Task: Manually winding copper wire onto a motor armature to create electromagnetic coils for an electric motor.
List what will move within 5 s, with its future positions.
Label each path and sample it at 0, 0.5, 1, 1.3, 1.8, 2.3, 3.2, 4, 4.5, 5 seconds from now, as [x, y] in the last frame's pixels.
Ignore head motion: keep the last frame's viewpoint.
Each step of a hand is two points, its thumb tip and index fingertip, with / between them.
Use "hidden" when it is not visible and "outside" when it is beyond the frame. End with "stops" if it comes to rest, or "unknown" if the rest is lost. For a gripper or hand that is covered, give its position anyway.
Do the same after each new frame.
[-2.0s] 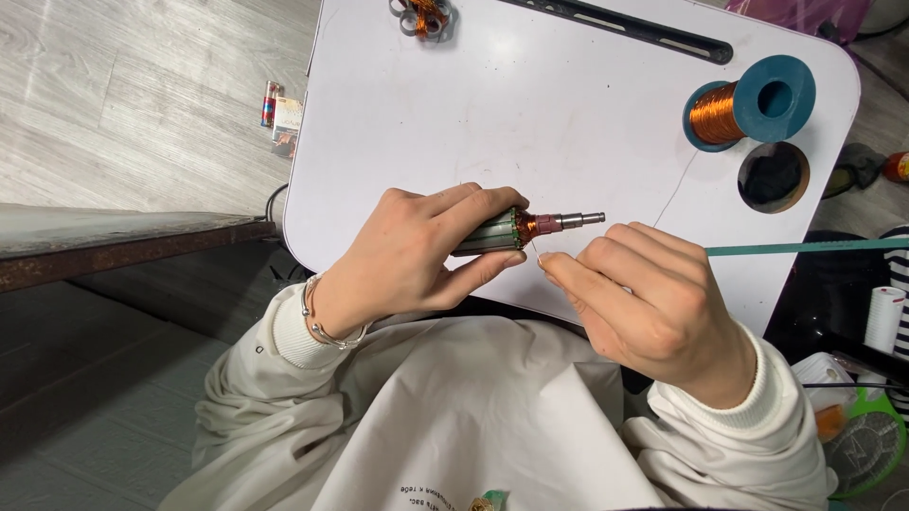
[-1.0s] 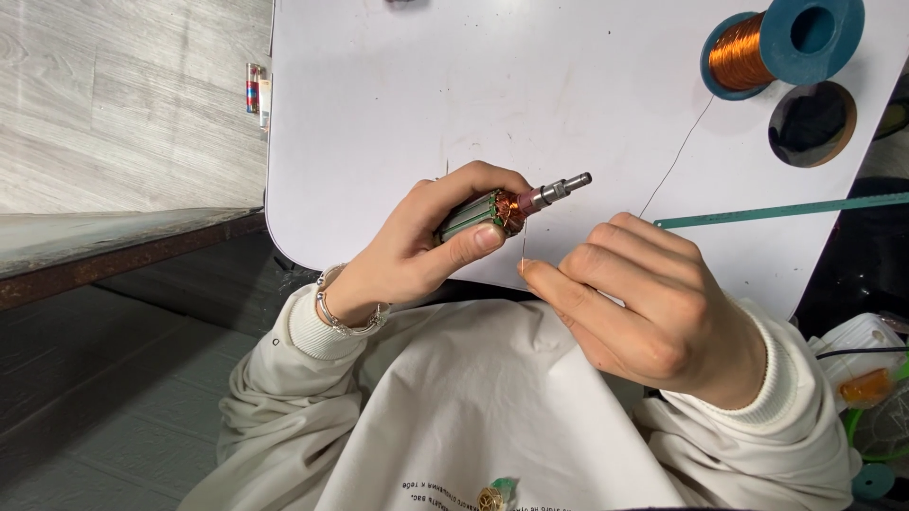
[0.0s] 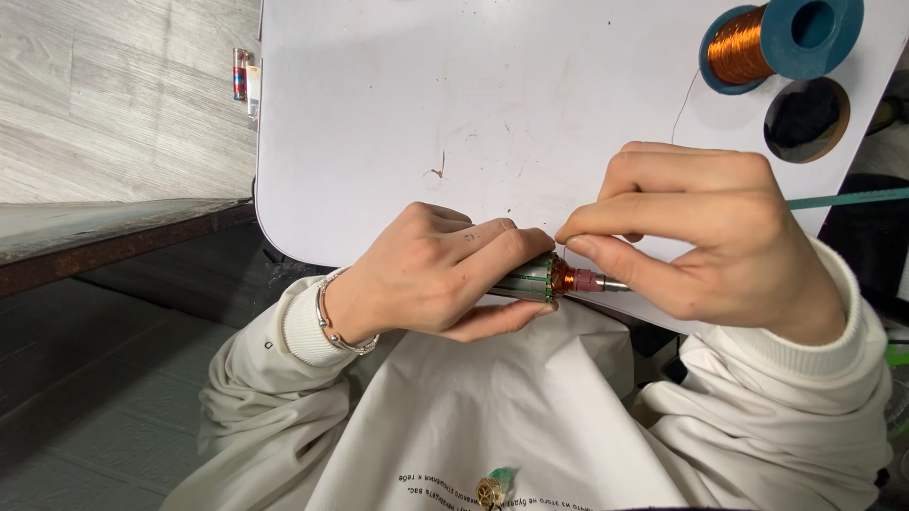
motor armature with steel shaft: [543, 278] [525, 204] [545, 193] [540, 231] [549, 255] [547, 228] [543, 195] [551, 252] [502, 181] [517, 202]
thin copper wire strand: [562, 247] [559, 216] [557, 213] [568, 214] [569, 218] [580, 198] [555, 208] [568, 212] [535, 191] [534, 205]
left hand: [547, 288]/[541, 240] [531, 242]/[544, 172] [546, 206]/[548, 156] [548, 224]/[555, 182] [550, 258]/[569, 226] [557, 251]/[556, 192] [542, 203]/[549, 169] [549, 264]/[570, 212] [520, 205]/[518, 140] [517, 208]/[523, 166]
right hand: [589, 245]/[575, 239] [581, 235]/[569, 225] [583, 213]/[565, 215] [584, 203]/[575, 206] [588, 226]/[582, 216] [588, 222]/[574, 212] [585, 210]/[564, 205] [587, 213]/[577, 206] [544, 194]/[535, 202] [552, 197]/[539, 196]

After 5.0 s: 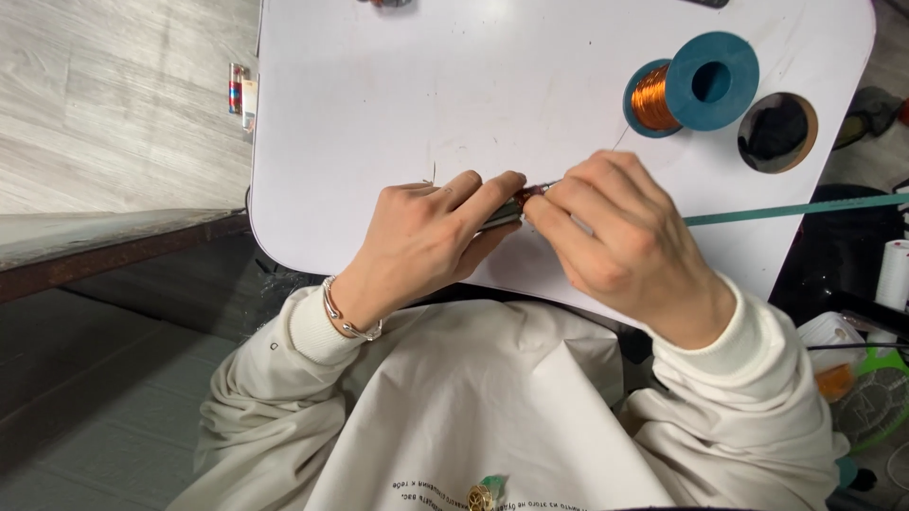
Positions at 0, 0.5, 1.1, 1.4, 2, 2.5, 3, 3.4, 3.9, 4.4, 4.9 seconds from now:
motor armature with steel shaft: [508, 209] [540, 254] [426, 179] [369, 147] [306, 163] [389, 233] [475, 265] [489, 272] [486, 257] [494, 255] [517, 270]
teal spool of copper wire: [687, 88] [687, 88] [679, 89] [661, 98] [788, 48] [780, 43] stops
thin copper wire strand: [524, 210] [539, 214] [536, 117] [499, 97] [501, 87] [493, 216] [500, 272] [524, 274] [526, 278] [529, 288] [529, 293]
left hand: [508, 214]/[514, 174] [533, 268]/[551, 233] [443, 204]/[445, 157] [388, 167]/[374, 120] [304, 176]/[304, 133] [370, 260]/[405, 207] [443, 274]/[500, 245] [469, 292]/[507, 249] [500, 289]/[501, 227] [508, 281]/[509, 227] [521, 298]/[527, 244]
right hand: [542, 203]/[530, 201] [549, 213]/[541, 209] [695, 127]/[710, 103] [668, 121]/[677, 107] [818, 14]/[845, 31] [521, 242]/[527, 161] [507, 292]/[506, 271] [533, 275]/[533, 265] [541, 288]/[547, 275] [545, 300]/[543, 293] [539, 310]/[534, 301]

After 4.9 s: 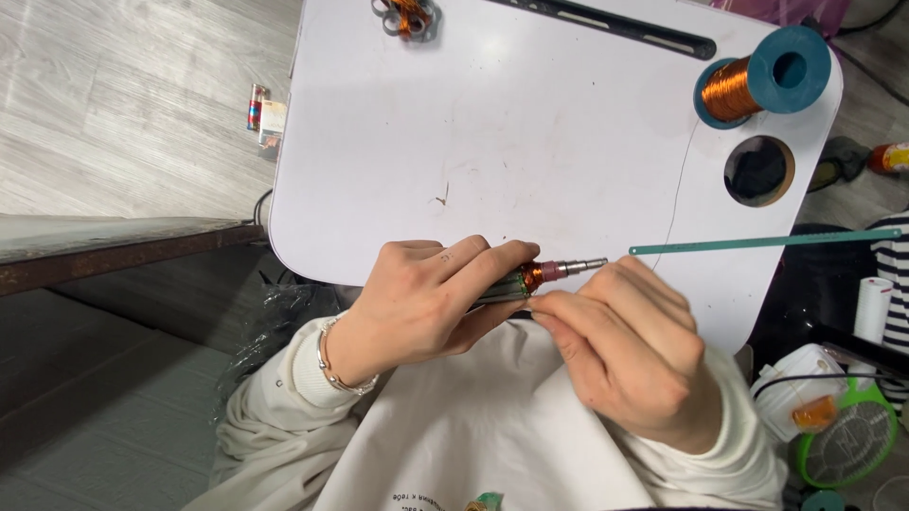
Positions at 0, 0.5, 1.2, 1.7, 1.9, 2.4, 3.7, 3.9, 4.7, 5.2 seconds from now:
motor armature with steel shaft: [518, 281] [525, 322] [497, 260] [505, 259] [505, 269] [502, 271] [508, 271] [517, 283] [528, 298] [502, 258]
thin copper wire strand: [530, 302] [540, 295] [526, 267] [524, 274] [529, 266] [533, 267] [529, 263] [536, 254] [525, 254] [533, 266]
left hand: [522, 308]/[528, 256] [527, 328]/[522, 290] [508, 289]/[503, 233] [510, 276]/[517, 228] [506, 282]/[519, 240] [506, 284]/[522, 241] [517, 272]/[530, 238] [519, 296]/[532, 253] [531, 322]/[537, 282] [503, 284]/[508, 238]
right hand: [539, 319]/[535, 310] [557, 309]/[551, 298] [543, 277]/[535, 269] [542, 273]/[532, 271] [545, 265]/[532, 266] [540, 267]/[541, 270] [542, 264]/[535, 262] [550, 251]/[543, 249] [537, 259]/[534, 255] [543, 273]/[539, 267]

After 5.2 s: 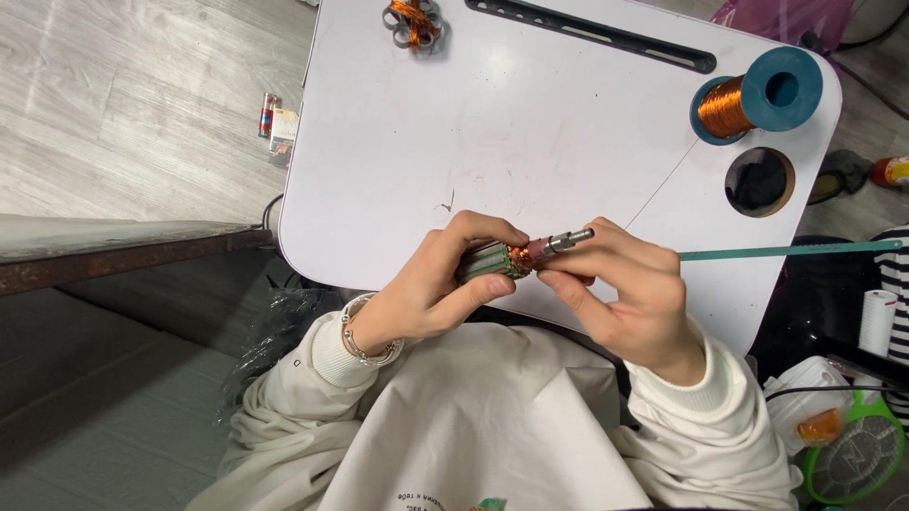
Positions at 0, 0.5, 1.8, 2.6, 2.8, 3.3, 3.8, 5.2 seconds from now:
motor armature with steel shaft: [508, 260] [505, 242] [525, 276] [459, 165] [453, 135] [423, 138] [232, 142] [508, 259]
teal spool of copper wire: [754, 98] [754, 98] [754, 98] [760, 80] [754, 81] [739, 123] [747, 139] [833, 134]
thin copper wire strand: [538, 268] [531, 258] [541, 255] [586, 128] [599, 91] [538, 102] [484, 112] [555, 272]
left hand: [509, 285]/[514, 240] [495, 255]/[506, 218] [534, 293]/[530, 251] [470, 185]/[479, 145] [464, 151]/[478, 111] [427, 160]/[433, 113] [226, 160]/[231, 117] [498, 282]/[517, 235]
right hand: [549, 276]/[544, 269] [549, 273]/[542, 265] [556, 261]/[555, 256] [740, 108]/[781, 91] [738, 107]/[769, 95] [726, 165]/[757, 123] [762, 139]/[774, 131] [573, 286]/[577, 278]

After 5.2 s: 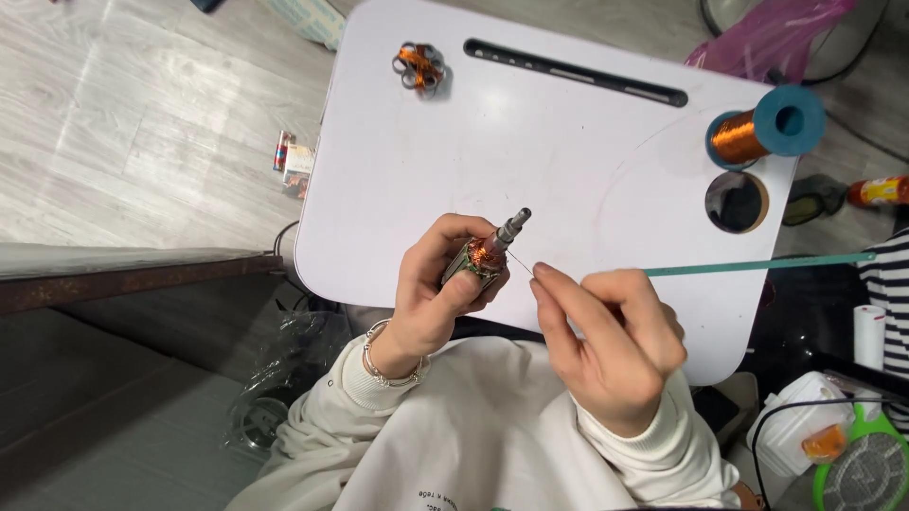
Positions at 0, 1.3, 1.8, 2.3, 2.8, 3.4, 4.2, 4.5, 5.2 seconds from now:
motor armature with steel shaft: [483, 257] [518, 318] [542, 338] [501, 286] [510, 282] [505, 290] [540, 306] [541, 325] [528, 303]
thin copper wire strand: [527, 267] [538, 318] [556, 306] [543, 290] [535, 307] [532, 323] [553, 314] [562, 307] [551, 306]
left hand: [473, 276]/[492, 235] [538, 335]/[548, 293] [547, 364]/[539, 302] [509, 313]/[505, 264] [524, 310]/[520, 260] [511, 316]/[515, 271] [553, 327]/[553, 273] [556, 339]/[540, 299] [541, 330]/[540, 278]
right hand: [545, 280]/[545, 270] [562, 334]/[548, 317] [570, 314]/[576, 314] [562, 308]/[553, 294] [551, 320]/[546, 307] [559, 337]/[548, 326] [570, 326]/[563, 305] [586, 320]/[573, 310] [565, 315]/[557, 303]

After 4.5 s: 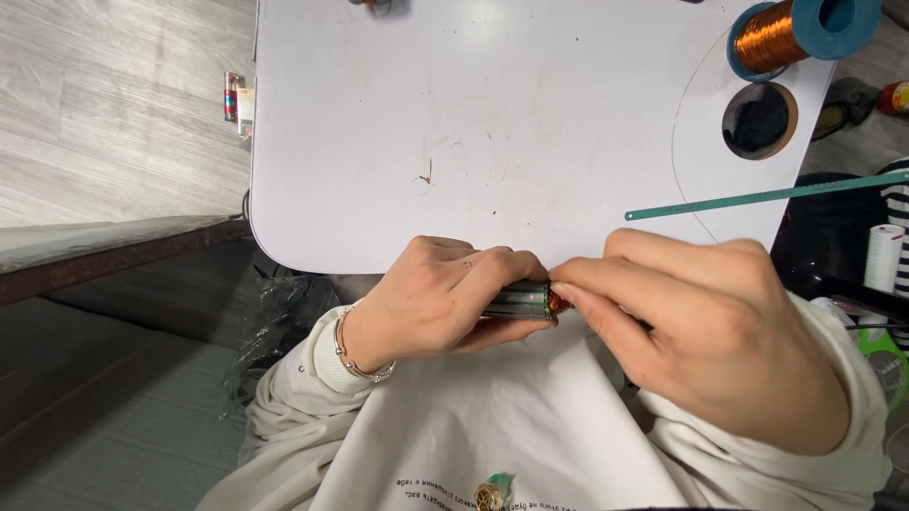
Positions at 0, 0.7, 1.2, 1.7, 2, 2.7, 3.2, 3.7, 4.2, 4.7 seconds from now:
motor armature with steel shaft: [528, 299] [513, 276] [517, 242] [525, 238] [525, 238] [516, 227] [511, 224] [514, 221] [538, 275] [526, 265]
thin copper wire strand: [552, 280] [541, 274] [536, 265] [526, 278] [521, 288] [537, 268] [529, 279] [534, 284] [567, 230] [546, 226]
left hand: [546, 314]/[526, 269] [529, 305]/[525, 246] [536, 267]/[526, 212] [540, 252]/[529, 209] [540, 251]/[530, 205] [533, 237]/[532, 187] [531, 238]/[528, 187] [531, 231]/[531, 184] [532, 290]/[544, 245] [541, 285]/[528, 223]
right hand: [581, 293]/[566, 284] [557, 283]/[548, 271] [551, 286]/[545, 265] [549, 294]/[537, 280] [545, 303]/[537, 290] [532, 307]/[525, 312] [527, 330]/[512, 333] [532, 336]/[520, 343] [575, 210]/[570, 214] [543, 240]/[531, 225]

